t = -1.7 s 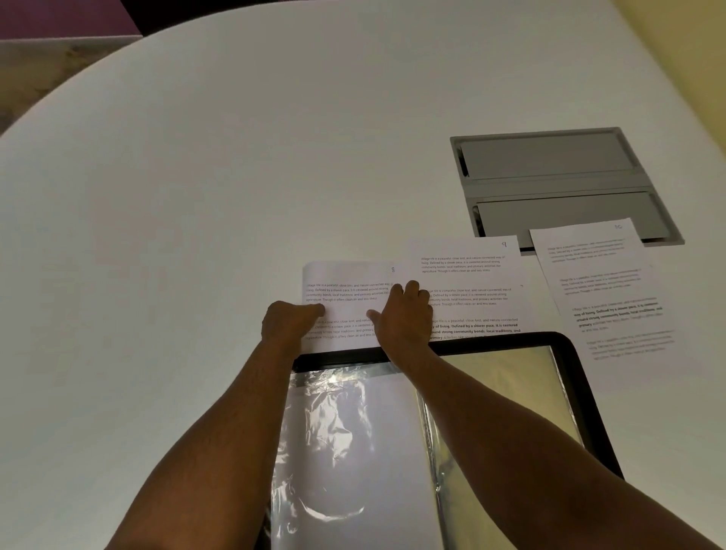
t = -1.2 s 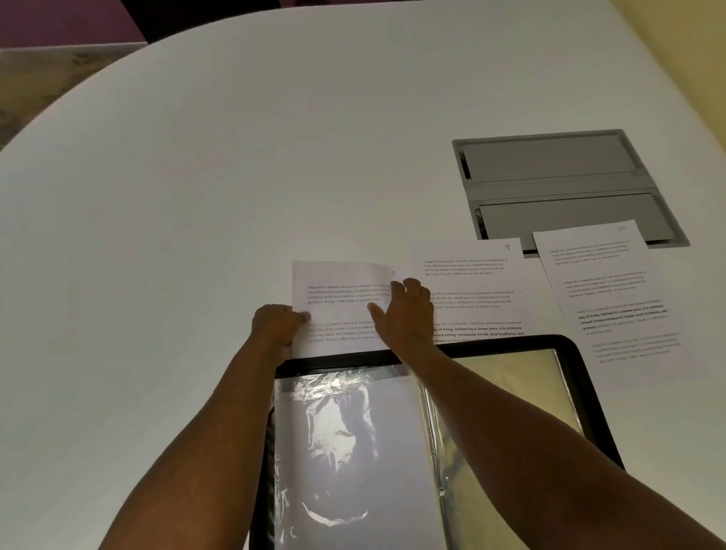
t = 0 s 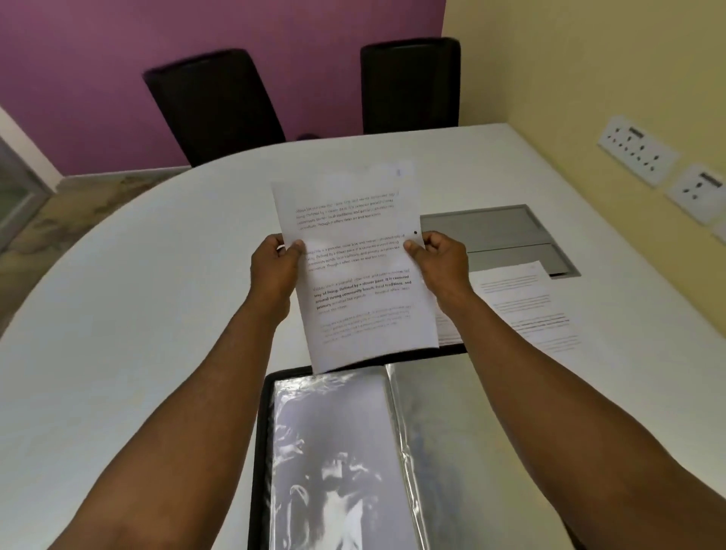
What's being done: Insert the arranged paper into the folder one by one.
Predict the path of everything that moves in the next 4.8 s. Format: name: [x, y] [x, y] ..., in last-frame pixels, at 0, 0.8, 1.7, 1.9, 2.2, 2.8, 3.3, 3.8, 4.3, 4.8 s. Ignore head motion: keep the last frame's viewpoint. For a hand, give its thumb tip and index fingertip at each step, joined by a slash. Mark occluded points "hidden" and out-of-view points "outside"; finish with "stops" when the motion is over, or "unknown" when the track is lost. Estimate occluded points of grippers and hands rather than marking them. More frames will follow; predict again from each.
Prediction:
printed sheet numbered 8: [358, 268] [442, 416] [492, 449] [488, 451] [499, 461] [502, 498] [521, 477] [484, 332] [471, 353] [497, 327]
black zip folder with clear plastic sleeves: [408, 471] [408, 471] [393, 465] [396, 471] [399, 489] [401, 511] stops
left hand: [299, 242]/[299, 237] [377, 408]/[369, 396] [313, 485]/[253, 504] [293, 481]/[244, 509] [252, 514]/[251, 510] [273, 537]/[244, 537] [351, 483]/[324, 456] [428, 375]/[432, 377] [422, 394]/[430, 398] [430, 409]/[429, 408]
right hand: [404, 244]/[406, 241] [481, 398]/[478, 392] [529, 427]/[532, 425] [529, 442]/[527, 437] [543, 457]/[538, 453] [546, 488]/[544, 483] [535, 419]/[533, 418] [520, 322]/[514, 316] [503, 342]/[500, 339] [533, 329]/[533, 327]

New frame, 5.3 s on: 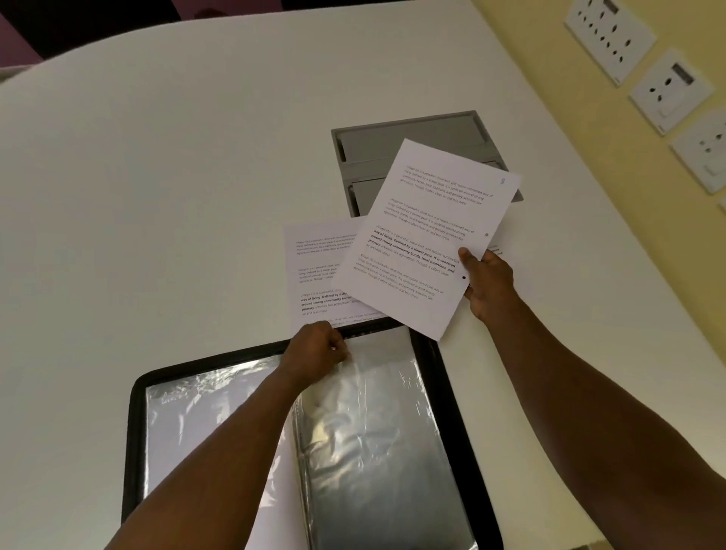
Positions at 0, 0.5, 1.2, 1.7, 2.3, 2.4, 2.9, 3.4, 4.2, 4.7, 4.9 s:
printed sheet numbered 8: [425, 235] [395, 200] [381, 205] [360, 210] [348, 242] [351, 255] [346, 272] [360, 264] [347, 244] [354, 240] [352, 241]
black zip folder with clear plastic sleeves: [302, 448] [302, 454] [303, 463] [302, 469] stops
left hand: [349, 355]/[344, 356] [337, 354]/[343, 356] [342, 346]/[345, 343] [348, 347]/[348, 343] [350, 340]/[352, 339] [349, 338]/[352, 337] [351, 338]/[351, 337] [357, 342]/[354, 335] [358, 344]/[357, 342] stops
right hand: [461, 251]/[460, 247] [425, 228]/[425, 221] [407, 233]/[408, 226] [390, 243]/[391, 234] [388, 260]/[386, 253] [390, 262]/[388, 254] [382, 273]/[381, 265] [396, 266]/[393, 259] [381, 261]/[377, 251] stops

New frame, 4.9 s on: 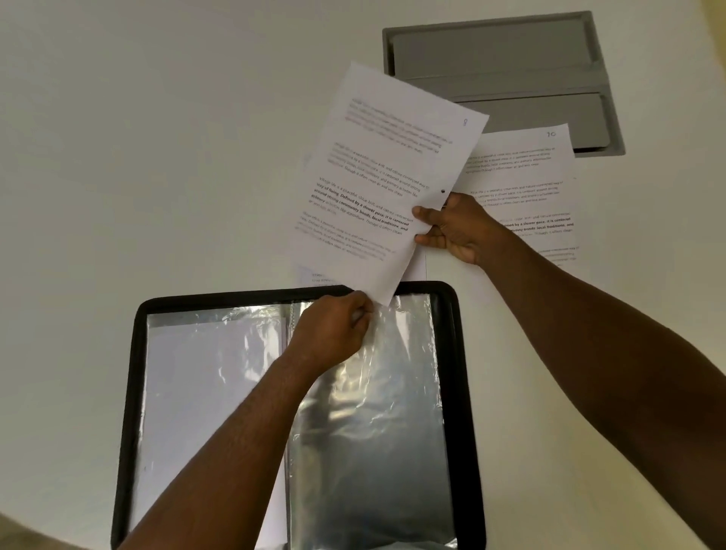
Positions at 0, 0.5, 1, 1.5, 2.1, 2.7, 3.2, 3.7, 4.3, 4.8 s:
printed sheet numbered 8: [380, 186] [381, 210] [378, 218] [373, 222] [373, 220] [368, 216] [357, 215] [360, 231] [354, 242] [360, 284]
left hand: [367, 313]/[369, 310] [370, 310]/[368, 305] [365, 305]/[363, 301] [393, 306]/[397, 299] [346, 309]/[351, 303] [358, 309]/[352, 307] [359, 316]/[354, 318] [381, 307]/[387, 308] [387, 308]/[392, 309] [395, 302]/[400, 301]
right hand: [412, 210]/[412, 199] [421, 225]/[420, 213] [420, 224]/[417, 209] [419, 233]/[417, 217] [424, 224]/[435, 212] [416, 222]/[414, 208] [400, 223]/[398, 210] [405, 238]/[399, 224] [400, 251]/[393, 235] [397, 266]/[390, 259]

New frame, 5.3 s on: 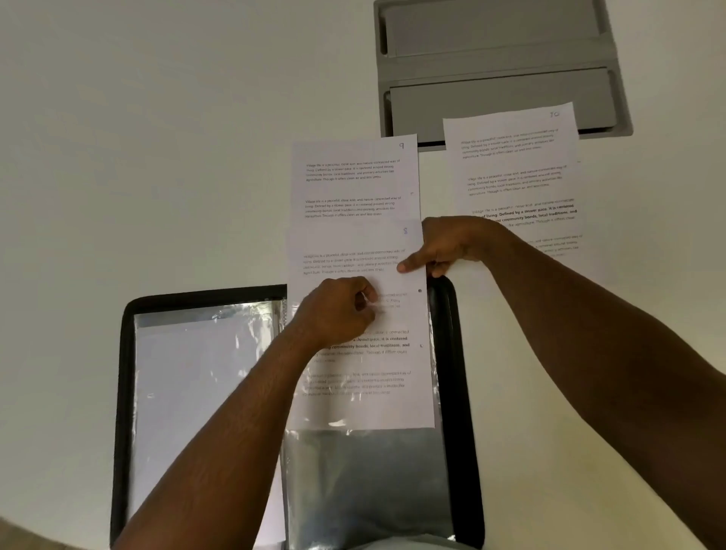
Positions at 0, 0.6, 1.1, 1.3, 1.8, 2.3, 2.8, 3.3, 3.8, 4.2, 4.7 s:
printed sheet numbered 8: [358, 325] [360, 386] [358, 408] [358, 408] [365, 415] [298, 459] [205, 464] [223, 426] [205, 399] stops
black zip folder with clear plastic sleeves: [285, 420] [284, 421] [281, 420] [278, 428] [281, 452] [270, 488] [272, 473] [295, 401] stops
left hand: [371, 309]/[374, 299] [344, 305]/[355, 300] [343, 301]/[346, 290] [345, 302]/[347, 290] [356, 374]/[341, 324] [294, 483]/[297, 383] [133, 461]/[147, 442] [153, 436]/[126, 392] [240, 354]/[219, 320] [318, 251]/[287, 232] [333, 225]/[286, 217]
right hand: [397, 269]/[398, 259] [381, 283]/[379, 281] [370, 274]/[372, 276] [405, 291]/[406, 283] [390, 353]/[385, 353] [304, 381]/[304, 355] [124, 439]/[131, 423] [220, 481]/[236, 425] [329, 331]/[342, 316] [401, 224]/[430, 207] [401, 193]/[406, 195]

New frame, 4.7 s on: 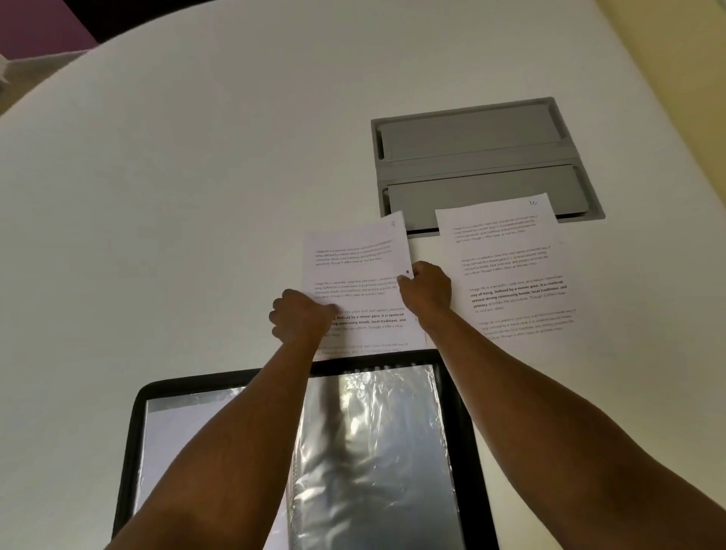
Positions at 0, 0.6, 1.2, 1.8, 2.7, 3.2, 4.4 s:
printed sheet numbered 9: [361, 291] [384, 193] [430, 266] [474, 280] [480, 240] [376, 229] [351, 292]
black zip folder with clear plastic sleeves: [295, 471] [295, 471] [295, 471] [300, 506] [298, 507] stops
left hand: [340, 306]/[297, 299] [342, 332]/[341, 329] [349, 410]/[342, 409] [361, 413]/[353, 397] [357, 389]/[359, 385] [360, 389]/[361, 389] [333, 383]/[337, 377]
right hand: [402, 275]/[407, 276] [439, 192]/[442, 194] [489, 273]/[491, 268] [535, 300]/[536, 299] [538, 272]/[540, 271] [422, 247]/[424, 240] [393, 270]/[392, 262]

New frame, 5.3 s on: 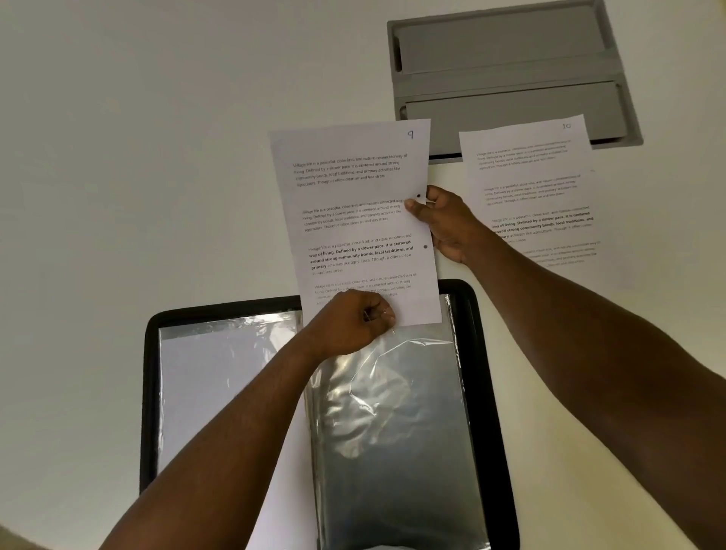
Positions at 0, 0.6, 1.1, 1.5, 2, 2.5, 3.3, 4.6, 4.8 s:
printed sheet numbered 9: [361, 227] [362, 254] [368, 268] [370, 268] [375, 311] [381, 365] [388, 435] [216, 486] [222, 472]
black zip folder with clear plastic sleeves: [314, 425] [314, 424] [315, 426] [315, 425] [315, 424] [314, 425] [313, 429] [308, 474] [308, 474]
left hand: [388, 319]/[383, 324] [391, 308]/[390, 312] [416, 314]/[410, 320] [439, 312]/[436, 317] [438, 307]/[421, 303] [369, 309]/[372, 313] [366, 307]/[367, 310] [125, 466]/[133, 426] [187, 477]/[168, 426]
right hand: [405, 205]/[402, 195] [409, 232]/[405, 221] [407, 240]/[403, 237] [408, 226]/[407, 227] [411, 259]/[412, 257] [414, 288]/[412, 277] [412, 273]/[408, 264] [230, 491]/[245, 448] [257, 515]/[266, 447]

